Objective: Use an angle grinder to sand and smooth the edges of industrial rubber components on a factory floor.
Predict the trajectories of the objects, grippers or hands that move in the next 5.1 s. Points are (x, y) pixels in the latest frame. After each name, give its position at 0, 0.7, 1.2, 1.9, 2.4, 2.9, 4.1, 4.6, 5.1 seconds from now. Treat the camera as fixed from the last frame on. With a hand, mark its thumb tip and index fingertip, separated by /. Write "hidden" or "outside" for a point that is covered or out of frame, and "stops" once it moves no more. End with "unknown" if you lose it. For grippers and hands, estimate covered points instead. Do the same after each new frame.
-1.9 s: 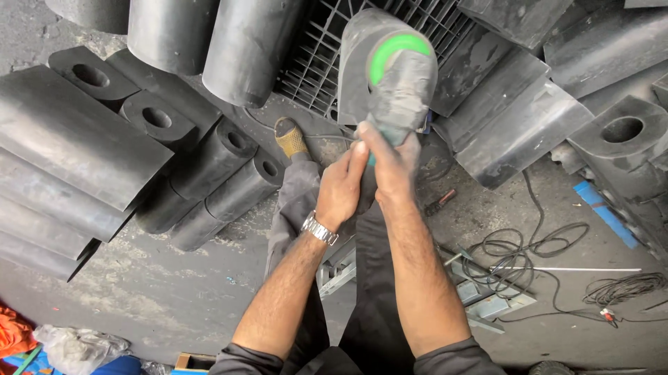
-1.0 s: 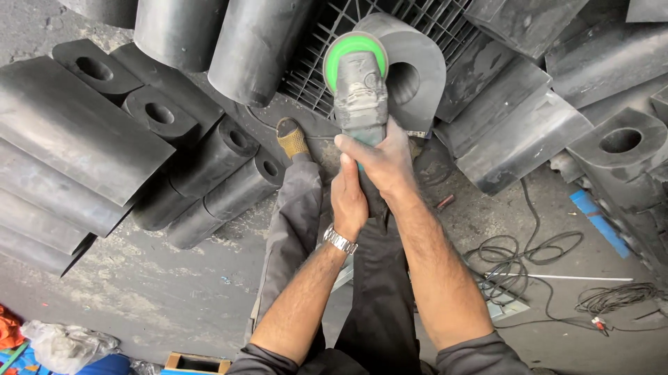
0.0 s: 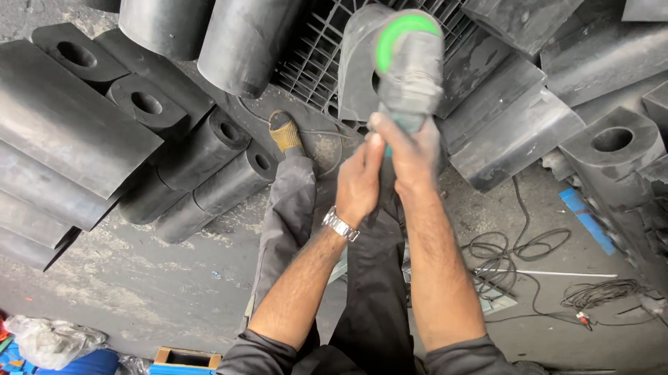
angle grinder with green disc: (407, 94) (407, 164) (407, 169) (359, 165) (371, 169) (401, 173) (408, 175) (415, 156) (369, 115)
left hand: (374, 146)/(380, 148) (383, 191)/(378, 183) (383, 195)/(378, 185) (342, 198)/(351, 196) (352, 202)/(360, 196) (374, 201)/(374, 190) (384, 199)/(381, 188) (388, 183)/(386, 176) (347, 157)/(361, 157)
right hand: (376, 124)/(386, 111) (385, 174)/(390, 165) (384, 178)/(388, 170) (339, 187)/(348, 174) (348, 189)/(356, 177) (370, 191)/(376, 180) (384, 182)/(390, 171) (389, 166)/(397, 155) (347, 138)/(359, 124)

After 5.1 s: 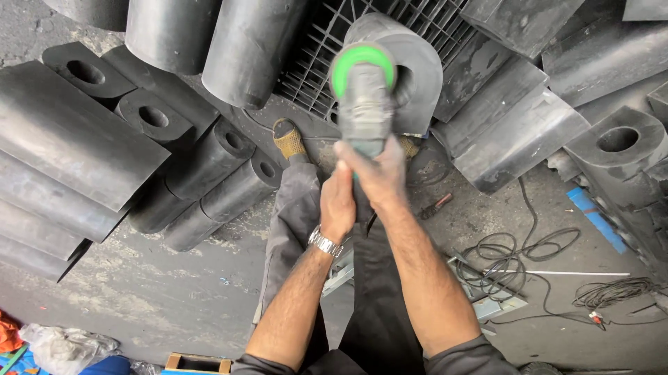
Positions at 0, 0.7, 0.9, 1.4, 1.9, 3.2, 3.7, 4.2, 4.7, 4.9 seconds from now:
angle grinder with green disc: (365, 122) (405, 169) (376, 162) (349, 111) (374, 108) (405, 165) (408, 157) (353, 167) (352, 158) (364, 120)
left hand: (344, 164)/(359, 163) (376, 196)/(375, 185) (357, 195)/(361, 182) (334, 155)/(353, 159) (342, 153)/(355, 151) (379, 190)/(377, 184) (380, 179)/(377, 173) (335, 197)/(348, 189) (334, 192)/(346, 184) (338, 173)/(350, 168)
right hand: (344, 146)/(356, 131) (377, 182)/(380, 175) (356, 182)/(362, 170) (334, 139)/(347, 121) (344, 138)/(355, 124) (382, 175)/(385, 169) (383, 164)/(388, 158) (331, 182)/(343, 167) (330, 177)/(340, 162) (334, 152)/(341, 143)

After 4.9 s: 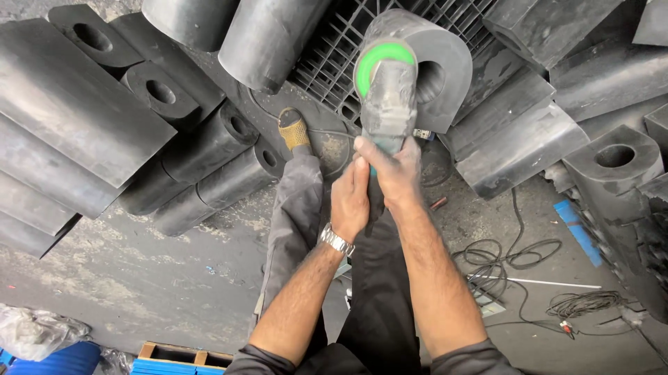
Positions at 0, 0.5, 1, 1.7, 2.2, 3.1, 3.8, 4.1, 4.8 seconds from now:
angle grinder with green disc: (389, 117) (410, 122) (365, 149) (380, 165) (358, 168) (357, 166) (364, 168) (371, 170) (382, 175)
left hand: (359, 168)/(368, 165) (376, 163)/(379, 167) (347, 187)/(356, 185) (356, 198)/(362, 195) (348, 202)/(359, 198) (349, 202)/(361, 199) (354, 200)/(364, 198) (355, 205)/(364, 203) (360, 206)/(366, 202)
right hand: (359, 146)/(364, 139) (379, 147)/(384, 139) (346, 172)/(354, 160) (354, 183)/(361, 173) (347, 188)/(355, 175) (348, 186)/(356, 174) (353, 185)/(360, 175) (354, 189)/(361, 179) (358, 192)/(363, 183)

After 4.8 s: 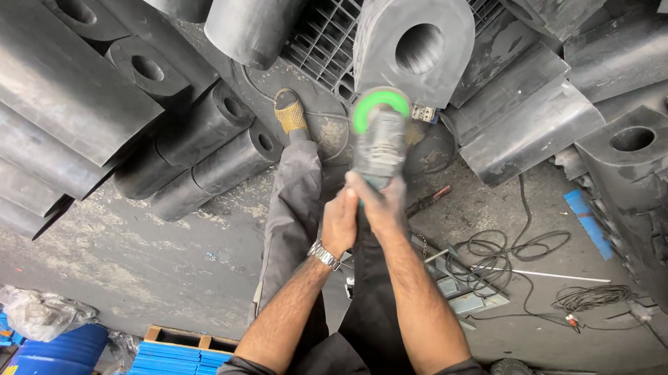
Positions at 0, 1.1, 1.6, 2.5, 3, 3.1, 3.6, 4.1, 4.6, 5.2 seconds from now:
angle grinder with green disc: (379, 157) (356, 145) (365, 138) (391, 129) (405, 136) (386, 143) (357, 155) (365, 142) (378, 101) (366, 120)
left hand: (354, 191)/(362, 187) (331, 183)/(349, 184) (345, 176)/(356, 175) (349, 165)/(356, 170) (364, 168)/(366, 166) (358, 177)/(362, 172) (340, 189)/(354, 192) (340, 181)/(354, 178) (348, 158)/(360, 150) (348, 165)/(359, 163)
right hand: (351, 174)/(357, 165) (331, 171)/(342, 155) (344, 160)/(351, 153) (352, 151)/(360, 141) (368, 151)/(372, 144) (361, 157)/(366, 152) (338, 173)/(346, 159) (339, 166)/(348, 151) (347, 138)/(355, 127) (342, 140)/(353, 123)

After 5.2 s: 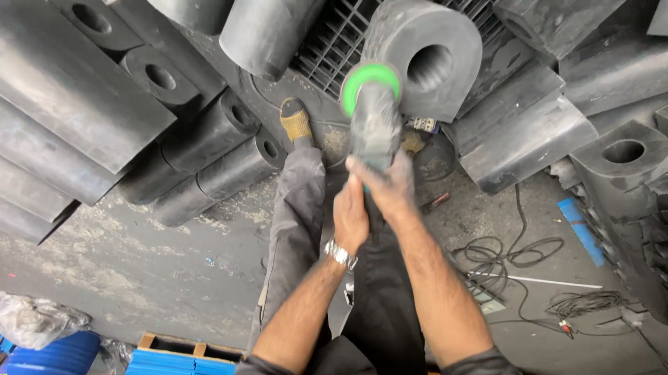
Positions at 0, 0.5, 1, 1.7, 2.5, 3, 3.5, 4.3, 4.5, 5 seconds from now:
angle grinder with green disc: (374, 139) (363, 156) (366, 161) (396, 117) (367, 147) (364, 153) (360, 157) (414, 153) (350, 155) (384, 147)
left hand: (356, 180)/(366, 177) (349, 190)/(363, 184) (352, 195)/(365, 191) (368, 159)/(377, 158) (344, 182)/(353, 182) (346, 188)/(356, 190) (345, 192)/(356, 194) (375, 184)/(377, 180) (339, 191)/(352, 189) (354, 182)/(361, 179)
right hand: (353, 158)/(362, 141) (345, 172)/(354, 152) (351, 178)/(359, 162) (373, 142)/(383, 126) (348, 164)/(356, 155) (348, 174)/(356, 163) (351, 177)/(357, 168) (376, 171)/(379, 165) (340, 174)/(350, 159) (357, 167)/(363, 158)

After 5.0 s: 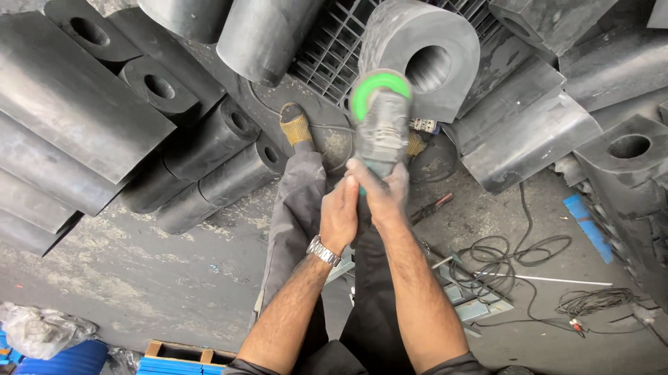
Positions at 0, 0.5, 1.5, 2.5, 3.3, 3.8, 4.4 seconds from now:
angle grinder with green disc: (381, 143) (390, 148) (482, 233) (503, 222) (504, 218) (502, 219) (495, 220)
D-shaped hollow rubber block: (421, 58) (421, 58) (421, 58) (421, 58) (404, 74) (364, 111) (304, 145)
left hand: (350, 179)/(358, 176) (357, 178)/(359, 176) (412, 132)/(390, 86) (459, 75)/(432, 27) (458, 117)/(429, 102) (398, 116)/(364, 135) (305, 163)/(280, 170)
right hand: (352, 164)/(359, 154) (361, 164)/(367, 155) (478, 228)/(480, 217) (501, 221)/(497, 207) (499, 217)/(490, 206) (498, 215)/(495, 202) (488, 219)/(486, 202)

